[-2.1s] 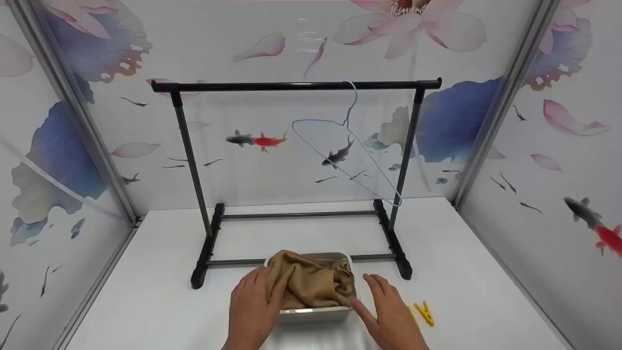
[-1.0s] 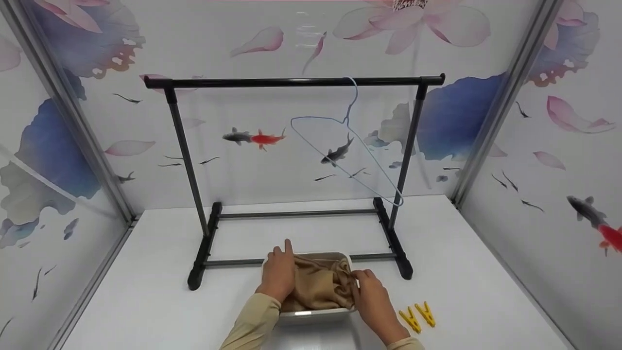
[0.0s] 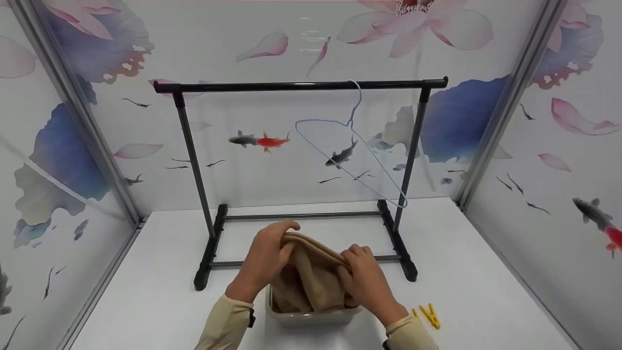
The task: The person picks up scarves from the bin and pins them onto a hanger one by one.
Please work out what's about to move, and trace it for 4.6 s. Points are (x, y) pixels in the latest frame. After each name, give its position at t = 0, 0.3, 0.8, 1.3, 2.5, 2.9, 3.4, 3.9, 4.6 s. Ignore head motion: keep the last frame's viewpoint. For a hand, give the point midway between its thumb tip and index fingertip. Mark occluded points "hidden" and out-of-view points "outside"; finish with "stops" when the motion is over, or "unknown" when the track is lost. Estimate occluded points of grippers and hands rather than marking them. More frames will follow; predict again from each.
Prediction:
tan fringed scarf: (311, 275) (314, 276) (328, 284) (326, 280) (326, 279) (320, 274) (316, 269) (314, 260) (316, 290)
blue wire hanger: (350, 147) (350, 147) (350, 147) (349, 146) (341, 140) (323, 186) (299, 245) (302, 266) (320, 246)
left hand: (304, 238) (294, 247) (325, 268) (318, 266) (316, 264) (315, 253) (315, 232) (327, 202) (310, 274)
right hand: (342, 262) (346, 257) (346, 259) (399, 176) (387, 181) (382, 220) (370, 279) (378, 294) (399, 278)

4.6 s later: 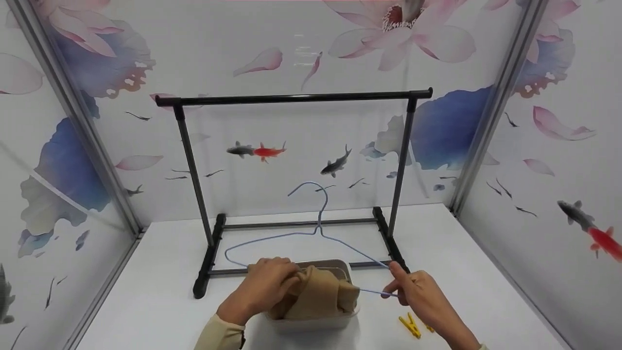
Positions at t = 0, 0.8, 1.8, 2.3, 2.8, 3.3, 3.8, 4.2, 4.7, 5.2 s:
tan fringed scarf: (311, 294) (313, 291) (322, 293) (318, 288) (306, 291) (305, 299) (308, 303) (279, 300) (285, 300) (317, 295)
blue wire hanger: (315, 251) (313, 243) (296, 239) (302, 237) (303, 250) (309, 246) (303, 250) (300, 251) (296, 252) (308, 237)
left hand: (305, 278) (317, 271) (348, 264) (287, 267) (271, 257) (277, 269) (327, 283) (337, 279) (350, 271) (325, 273)
right hand: (391, 279) (397, 269) (382, 266) (387, 263) (389, 271) (396, 272) (393, 273) (392, 272) (385, 277) (392, 271)

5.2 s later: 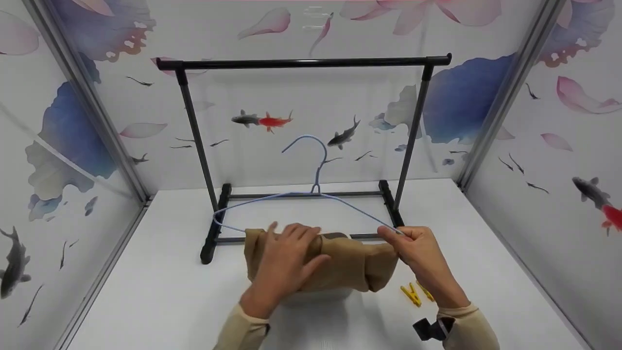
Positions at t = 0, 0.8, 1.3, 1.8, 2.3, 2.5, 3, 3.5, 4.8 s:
tan fringed scarf: (323, 263) (314, 257) (319, 262) (297, 262) (312, 261) (308, 251) (300, 257) (318, 262) (299, 264)
blue wire hanger: (315, 207) (330, 203) (310, 205) (293, 208) (312, 200) (309, 198) (306, 194) (306, 194) (296, 200)
left hand: (330, 243) (262, 226) (323, 243) (371, 239) (302, 237) (296, 219) (347, 245) (356, 221) (377, 250)
right hand: (398, 242) (408, 256) (402, 238) (386, 241) (403, 236) (401, 235) (397, 229) (400, 232) (393, 232)

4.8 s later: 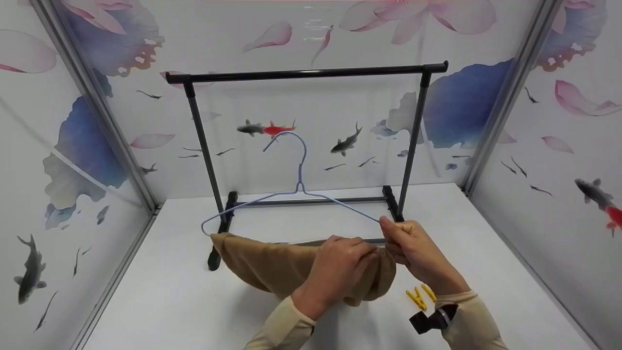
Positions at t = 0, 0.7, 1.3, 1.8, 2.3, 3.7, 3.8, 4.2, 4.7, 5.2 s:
tan fringed scarf: (303, 267) (320, 266) (311, 265) (326, 266) (322, 256) (319, 241) (318, 242) (319, 246) (325, 240) (325, 244)
blue wire hanger: (299, 205) (320, 198) (309, 198) (323, 201) (328, 186) (319, 164) (319, 165) (325, 167) (332, 169) (331, 173)
yellow clothespin: (416, 298) (416, 298) (416, 298) (416, 298) (416, 298) (370, 267) (354, 260) (278, 218) (257, 215) (255, 217)
left hand: (380, 253) (318, 244) (359, 247) (279, 203) (268, 200) (260, 184) (261, 185) (265, 186) (270, 188) (273, 192)
right hand: (395, 235) (414, 228) (404, 227) (421, 225) (429, 216) (372, 263) (358, 257) (290, 217) (264, 210) (260, 214)

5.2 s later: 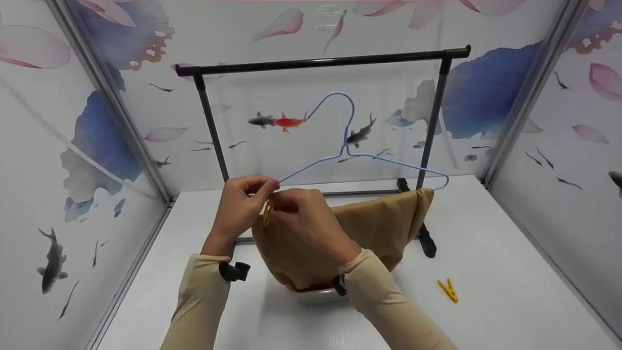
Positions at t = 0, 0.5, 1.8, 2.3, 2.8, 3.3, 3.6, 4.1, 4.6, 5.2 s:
tan fringed scarf: (338, 240) (333, 241) (332, 246) (332, 245) (332, 247) (335, 249) (334, 250) (334, 251) (336, 236) (337, 195)
blue wire hanger: (345, 166) (342, 167) (344, 172) (346, 173) (349, 177) (354, 181) (351, 182) (345, 179) (339, 155) (347, 100)
yellow clothespin: (266, 213) (263, 210) (263, 213) (265, 212) (266, 212) (269, 210) (269, 214) (265, 213) (264, 187) (273, 127)
yellow clothespin: (448, 290) hidden (447, 272) (441, 212) (422, 205) (420, 212) (423, 211) (421, 215) (417, 186) (419, 140)
left hand: (284, 186) (282, 184) (284, 186) (286, 187) (286, 189) (289, 189) (289, 191) (285, 188) (272, 172) (259, 194)
right hand: (272, 208) (377, 246) (448, 268) (452, 215) (432, 203) (427, 208) (428, 206) (418, 198) (416, 169) (419, 121)

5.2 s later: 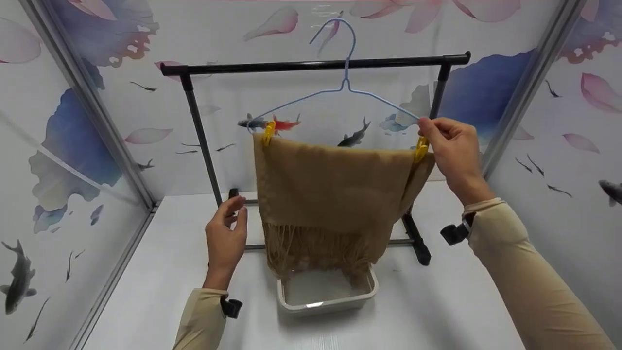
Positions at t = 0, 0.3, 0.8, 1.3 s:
tan fringed scarf: (334, 204) (332, 193) (328, 187) (326, 194)
blue wire hanger: (345, 105) (341, 92) (335, 94) (330, 113)
yellow clothespin: (268, 133) (270, 120) (271, 118) (275, 134)
yellow clothespin: (421, 149) (414, 135) (402, 136) (392, 150)
left hand: (250, 203) (231, 181) (217, 167) (223, 169)
right hand: (420, 129) (414, 114) (402, 115) (393, 133)

